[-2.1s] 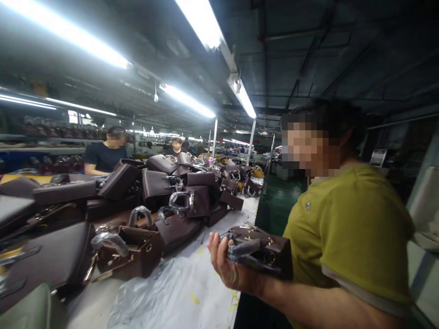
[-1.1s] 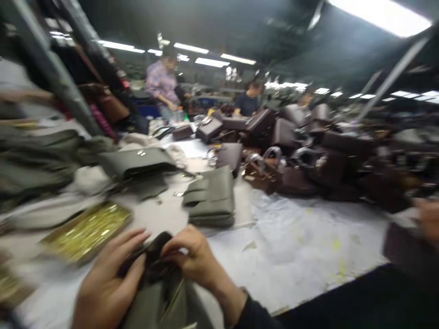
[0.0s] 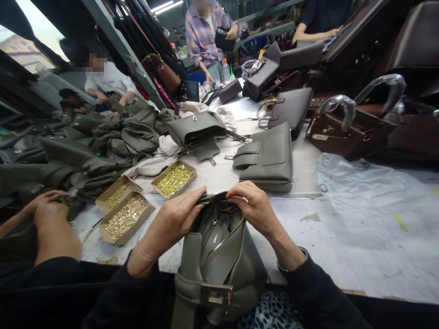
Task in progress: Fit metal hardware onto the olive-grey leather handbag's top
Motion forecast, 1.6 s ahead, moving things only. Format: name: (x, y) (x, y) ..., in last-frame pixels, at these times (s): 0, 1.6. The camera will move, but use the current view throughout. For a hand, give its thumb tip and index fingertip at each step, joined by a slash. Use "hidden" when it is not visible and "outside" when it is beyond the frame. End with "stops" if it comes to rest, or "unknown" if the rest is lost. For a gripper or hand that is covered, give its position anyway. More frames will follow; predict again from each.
left hand: (202, 206)/(207, 190) (226, 196)/(228, 193)

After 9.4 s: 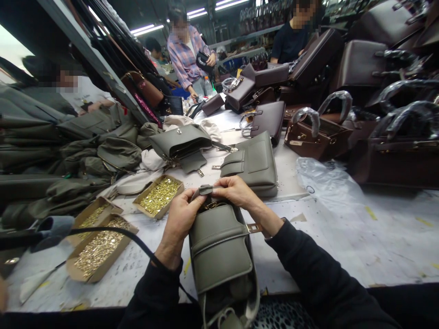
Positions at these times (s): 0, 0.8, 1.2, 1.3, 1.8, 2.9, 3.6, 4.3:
olive-grey leather handbag: (221, 254) (216, 245) (218, 239) (218, 238) (223, 239) (209, 267) (207, 266) (215, 248)
left hand: (208, 195)/(207, 195) (206, 195)/(206, 194) (207, 195)/(206, 196) (208, 194)/(207, 195) (208, 192)/(206, 193) (202, 218)/(203, 213) (196, 215)/(200, 201) (196, 197)/(197, 184)
right hand: (208, 194)/(212, 194) (208, 193)/(211, 196) (210, 192)/(213, 197) (210, 191)/(213, 196) (212, 188)/(212, 192) (216, 218)/(201, 207) (207, 208)/(199, 197) (206, 195)/(195, 184)

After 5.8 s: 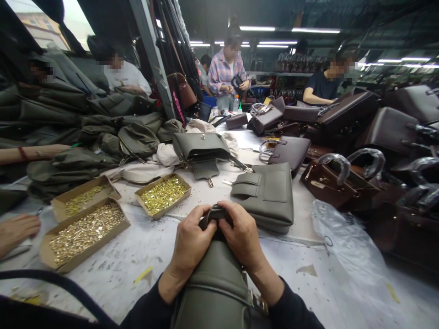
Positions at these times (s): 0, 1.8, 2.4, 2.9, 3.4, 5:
olive-grey leather handbag: (214, 285) (202, 270) (211, 286) (206, 292) (215, 266) hidden
left hand: (211, 219)/(213, 209) (211, 243)/(211, 228) (207, 221)/(212, 207) (204, 220)/(206, 210) (216, 208)/(214, 198) outside
right hand: (223, 218)/(217, 206) (218, 233)/(219, 220) (218, 216)/(214, 212) (208, 215)/(211, 211) (220, 199)/(216, 205) (85, 238)/(87, 241)

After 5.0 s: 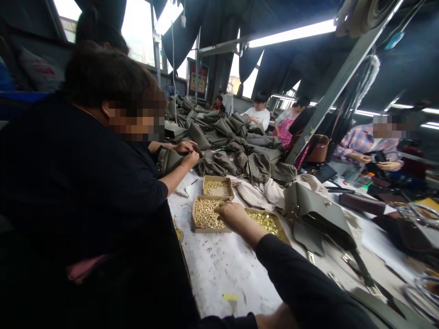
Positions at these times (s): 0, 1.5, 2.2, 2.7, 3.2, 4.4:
small gold metal rivet: hidden (260, 191) outside outside outside hidden
left hand: (240, 178)/(244, 174) outside/(344, 327) outside outside outside outside
right hand: (221, 217)/(219, 219) (258, 193)/(256, 192) outside outside outside outside

